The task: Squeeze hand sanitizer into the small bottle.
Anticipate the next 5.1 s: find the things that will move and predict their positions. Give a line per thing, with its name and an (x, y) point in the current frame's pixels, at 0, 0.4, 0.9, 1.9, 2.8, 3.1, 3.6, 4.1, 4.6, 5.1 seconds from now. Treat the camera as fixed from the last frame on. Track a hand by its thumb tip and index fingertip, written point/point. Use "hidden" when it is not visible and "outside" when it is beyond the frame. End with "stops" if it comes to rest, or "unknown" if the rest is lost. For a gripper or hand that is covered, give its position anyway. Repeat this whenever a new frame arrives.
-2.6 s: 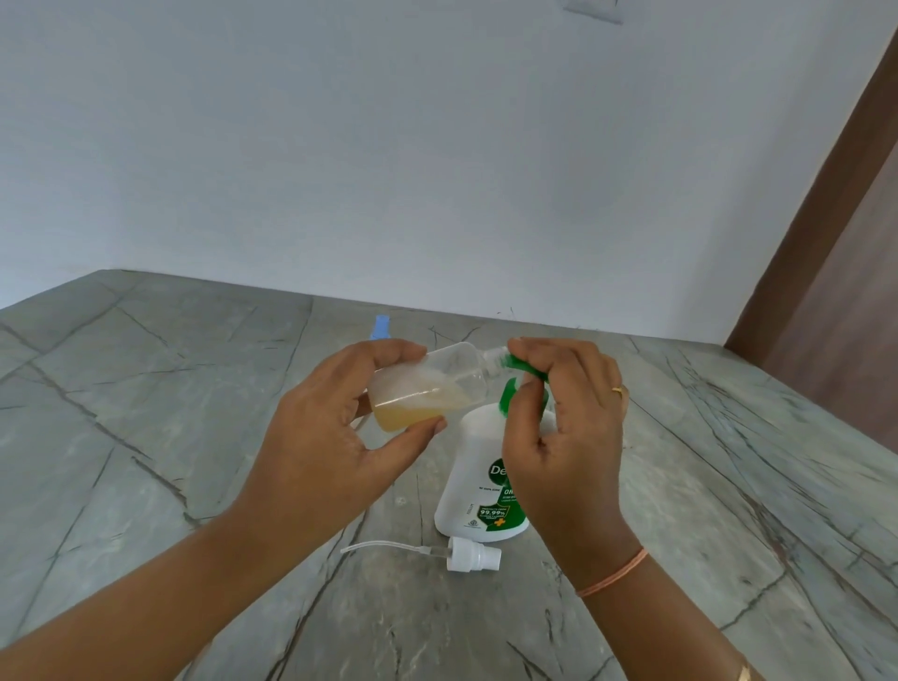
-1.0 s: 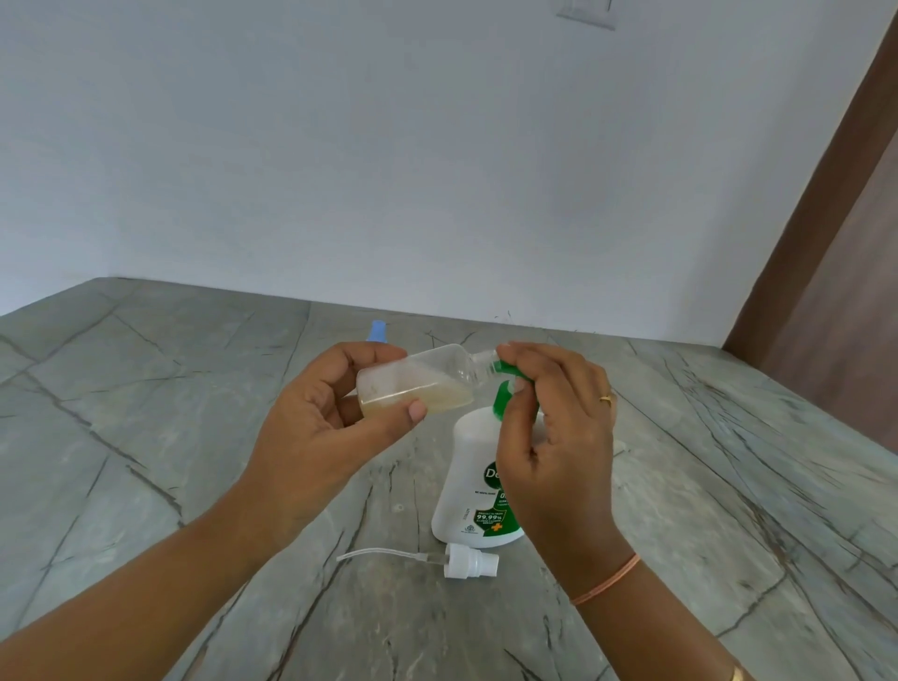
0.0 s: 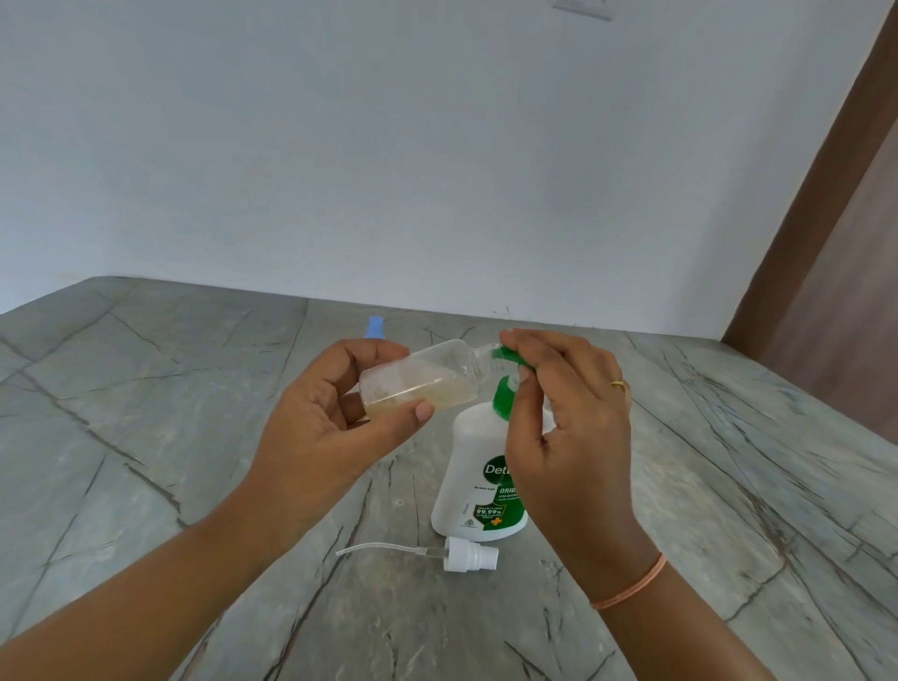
small clear plastic bottle: (422, 379) (418, 380) (424, 383) (419, 383) (420, 388) (420, 388) (421, 388) (421, 389) (422, 396) (422, 398)
right hand: (531, 375)/(507, 333) (526, 383)/(502, 341) (533, 371)/(514, 339) (523, 373)/(501, 352) (527, 371)/(508, 343) (531, 369)/(509, 345) (530, 366)/(504, 335) (527, 376)/(503, 350) (529, 374)/(502, 349) (532, 366)/(508, 340)

